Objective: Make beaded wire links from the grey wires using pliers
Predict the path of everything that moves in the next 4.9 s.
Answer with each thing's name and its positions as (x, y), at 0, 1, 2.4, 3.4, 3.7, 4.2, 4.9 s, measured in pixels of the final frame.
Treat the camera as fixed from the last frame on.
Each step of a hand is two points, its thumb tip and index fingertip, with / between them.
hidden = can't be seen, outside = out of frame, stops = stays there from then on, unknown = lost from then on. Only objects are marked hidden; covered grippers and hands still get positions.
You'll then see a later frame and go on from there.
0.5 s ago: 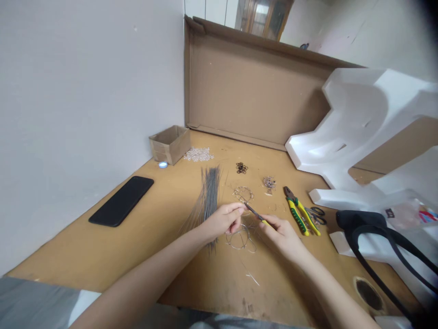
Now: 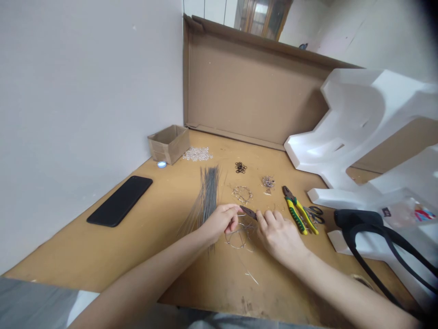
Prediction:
small yellow-handled pliers: (255, 216) (275, 228) (283, 247) stops
thin bent grey wire: (241, 218) (245, 212) (247, 221) (245, 222) (246, 217) (249, 212) (246, 212)
left hand: (240, 207)/(245, 214) (244, 209)/(243, 212) (245, 220)/(244, 211) (235, 222)/(237, 217) (236, 218)/(238, 219) (236, 213)/(237, 215) (239, 214)/(240, 215)
right hand: (262, 224)/(258, 214) (278, 232)/(275, 223) (254, 218)/(250, 221) (251, 216)/(250, 220) (254, 214)/(253, 219) (262, 205)/(260, 209) (253, 213)/(254, 217)

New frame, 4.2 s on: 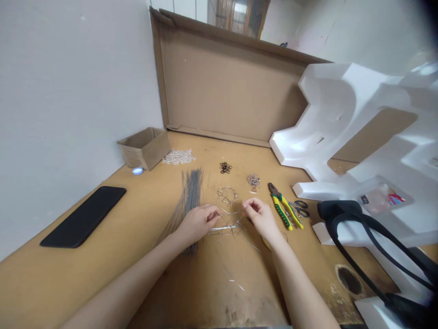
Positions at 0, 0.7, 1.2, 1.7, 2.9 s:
left hand: (218, 216)/(219, 218) (220, 216)/(222, 217) (225, 219)/(228, 215) stops
right hand: (243, 205)/(243, 209) (234, 215)/(235, 219) (240, 211)/(240, 215) (241, 210)/(239, 216) (246, 202)/(245, 204)

